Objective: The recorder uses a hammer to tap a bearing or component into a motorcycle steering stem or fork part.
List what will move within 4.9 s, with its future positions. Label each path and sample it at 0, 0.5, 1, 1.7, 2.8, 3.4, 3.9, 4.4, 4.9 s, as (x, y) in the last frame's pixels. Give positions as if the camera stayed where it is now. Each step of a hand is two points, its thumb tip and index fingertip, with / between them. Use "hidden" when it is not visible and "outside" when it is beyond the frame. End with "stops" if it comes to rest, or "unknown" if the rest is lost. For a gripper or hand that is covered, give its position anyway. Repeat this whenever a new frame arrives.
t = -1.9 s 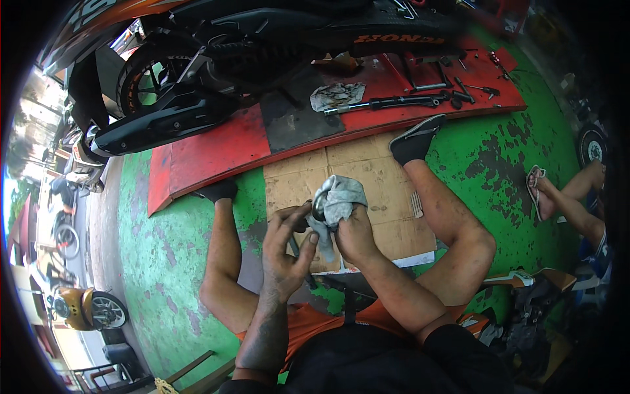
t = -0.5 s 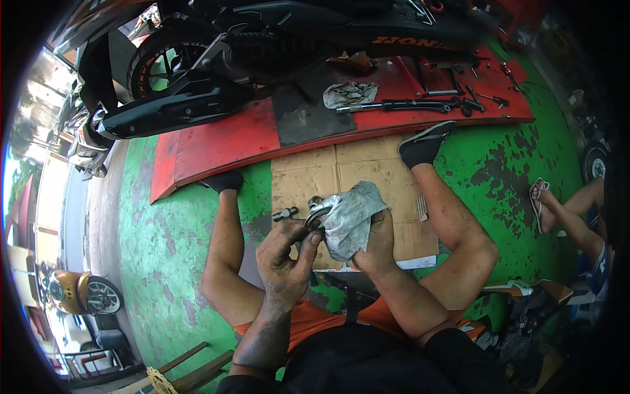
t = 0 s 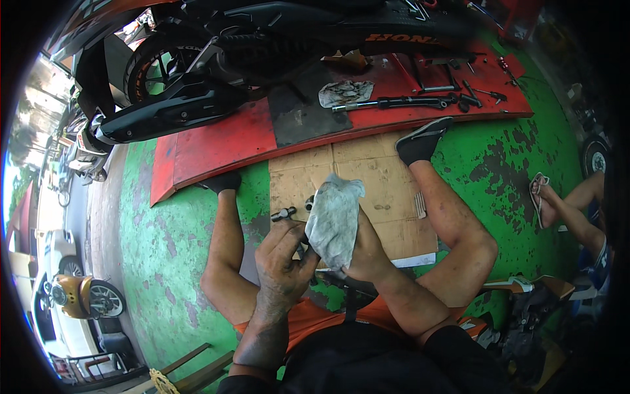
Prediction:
stained white rag: (335, 219) (349, 220) (359, 205) (347, 212) (334, 227) (345, 209) (334, 233) (339, 222) (339, 219)
steel bearing race ring: (306, 241) (308, 229) (309, 218) (315, 228) (293, 228) (296, 216) (297, 213) (304, 225) (288, 212)
left hand: (312, 247)/(308, 228) (326, 245)/(324, 233) (304, 235)/(301, 227) (312, 230)/(318, 231) (268, 222)/(285, 229) (288, 226)/(297, 223) (289, 220)/(301, 219) (298, 234)/(296, 237) (283, 210)/(287, 208)
right hand: (316, 244)/(321, 201) (341, 223)/(341, 187) (363, 182)/(344, 174) (322, 225)/(327, 203) (339, 199)/(302, 208) (346, 186)/(320, 198) (335, 211)/(314, 207) (331, 211)/(319, 203) (339, 199)/(324, 189)

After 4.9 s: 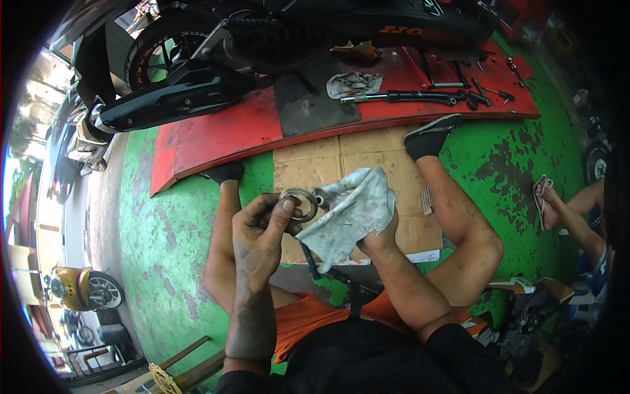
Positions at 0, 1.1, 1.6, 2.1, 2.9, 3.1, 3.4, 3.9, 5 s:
steel bearing race ring: (298, 205) (289, 204) (311, 208) (307, 197) (304, 210) (312, 215) (313, 215) (315, 217) (319, 222)
left hand: (294, 203)/(296, 201) (292, 218)/(291, 209) (313, 226)/(314, 215) (312, 218)/(311, 206) (295, 213)/(286, 195) (300, 216)/(300, 200) (303, 227)/(309, 208) (301, 217)/(298, 201) (313, 229)/(313, 208)
right hand: (351, 193)/(335, 182) (359, 175)/(325, 182) (328, 216)/(330, 197) (328, 218)/(324, 194) (324, 214)/(320, 197) (331, 215)/(329, 195) (324, 236)/(322, 200) (346, 209)/(329, 191) (331, 219)/(333, 207)

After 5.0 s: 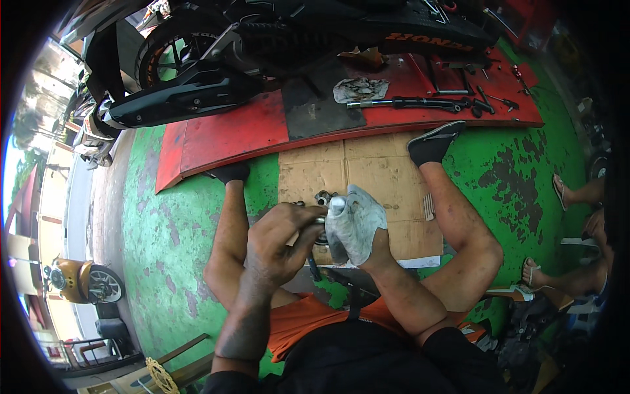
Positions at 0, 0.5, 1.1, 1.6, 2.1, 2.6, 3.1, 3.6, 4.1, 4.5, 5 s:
stained white rag: (352, 223) (365, 216) (397, 193) (419, 183) (324, 213) (380, 190) (344, 224) (345, 218) (344, 217) (337, 222) (324, 157)
steel bearing race ring: (321, 223) (327, 221) (313, 210) (323, 233) (327, 250) stops
left hand: (315, 229)/(315, 208) (313, 222)/(308, 207) (302, 212)/(306, 210) (313, 234)/(312, 225) (291, 215)/(290, 210) (342, 191)/(335, 172) (348, 179)/(340, 165) (351, 171)/(341, 159) (349, 172)/(338, 159) (345, 174)/(331, 158) (316, 166)/(314, 158)
right hand: (332, 220)/(335, 208) (353, 212)/(341, 197) (428, 175)/(403, 174) (448, 160)/(430, 169) (307, 213)/(308, 198) (366, 188)/(364, 187) (339, 214)/(337, 210) (339, 217)/(339, 211) (340, 212)/(341, 199) (333, 208)/(334, 199) (335, 158)/(327, 151)

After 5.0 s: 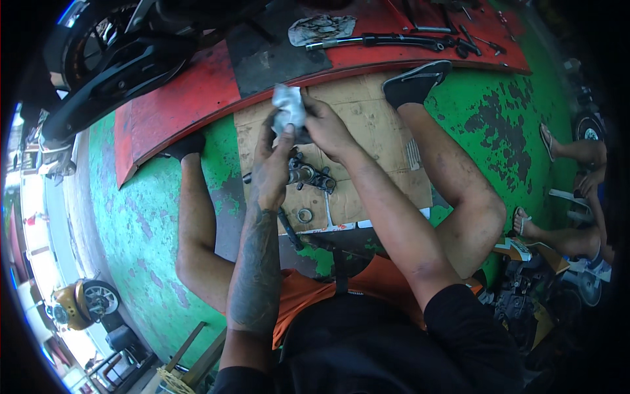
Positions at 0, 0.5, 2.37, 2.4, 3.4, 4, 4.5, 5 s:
stained white rag: (287, 110) (285, 164) (300, 169) (300, 170) (313, 178) (305, 185) (307, 178) (297, 180)
metal steering stem with fork clamp: (308, 173) (293, 181) (311, 159) (311, 159) (313, 159) (313, 162) stops
left hand: (278, 124)/(275, 113) (294, 181)/(285, 163) (306, 196)/(305, 190) (305, 196)/(304, 190) (311, 200)/(310, 183) (310, 204)/(308, 182) (307, 197)/(312, 177) (296, 198)/(303, 181)
right hand: (301, 110)/(291, 102) (237, 160)/(235, 131) (278, 117)/(282, 100) (277, 118)/(282, 102) (275, 122)/(279, 105) (271, 131)/(274, 113) (271, 132)/(275, 114) (270, 138)/(272, 121)

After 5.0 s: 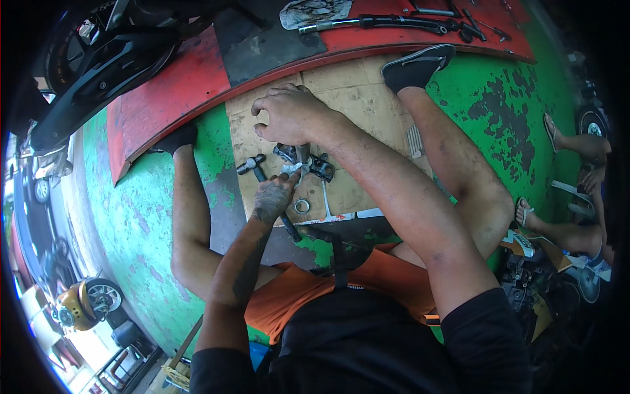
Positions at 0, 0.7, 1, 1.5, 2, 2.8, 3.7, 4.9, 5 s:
stained white rag: (291, 170) (289, 168) (293, 171) (288, 163) (294, 156) (298, 175) (281, 147) (290, 168) (303, 193)
left hand: (291, 189)/(298, 172) (297, 189)/(295, 169) (305, 190)/(296, 168) (297, 181)/(293, 161) (298, 174)/(297, 157) (295, 170)/(299, 169) (287, 162)/(283, 152) (291, 183)/(291, 173) (292, 194)/(295, 186)
right hand: (258, 131)/(260, 112) (262, 126)/(264, 106) (266, 118)/(269, 99) unknown

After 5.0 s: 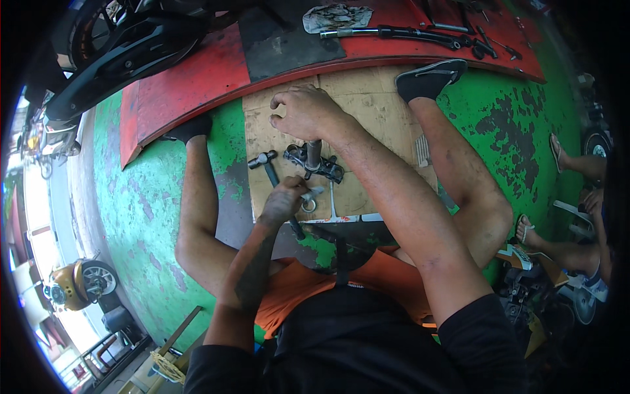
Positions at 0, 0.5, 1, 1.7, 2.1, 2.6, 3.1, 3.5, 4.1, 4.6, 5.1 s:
stained white rag: (310, 193) (289, 195) (299, 124) (299, 147) (306, 149) (315, 150) (316, 152) (337, 157) (328, 163) (318, 163) (346, 147)
left hand: (299, 193)/(303, 185) (287, 198)/(287, 186) (265, 139)/(256, 125) (299, 144)/(285, 123) (305, 136)/(294, 118) (309, 137)/(294, 118) (307, 138)/(290, 118) (306, 133)/(289, 114) (299, 128)/(282, 110) (201, 145)/(209, 120) (95, 291)/(108, 242)
right hand: (273, 122)/(277, 106) (253, 141)/(257, 127) (308, 125)/(302, 121) (312, 165)/(307, 149) (313, 178)/(306, 152) (324, 168)/(306, 163) (321, 158)/(311, 149) (331, 165)/(328, 150) (313, 176)/(316, 149) (348, 108)/(343, 92) (359, 118)/(359, 116)

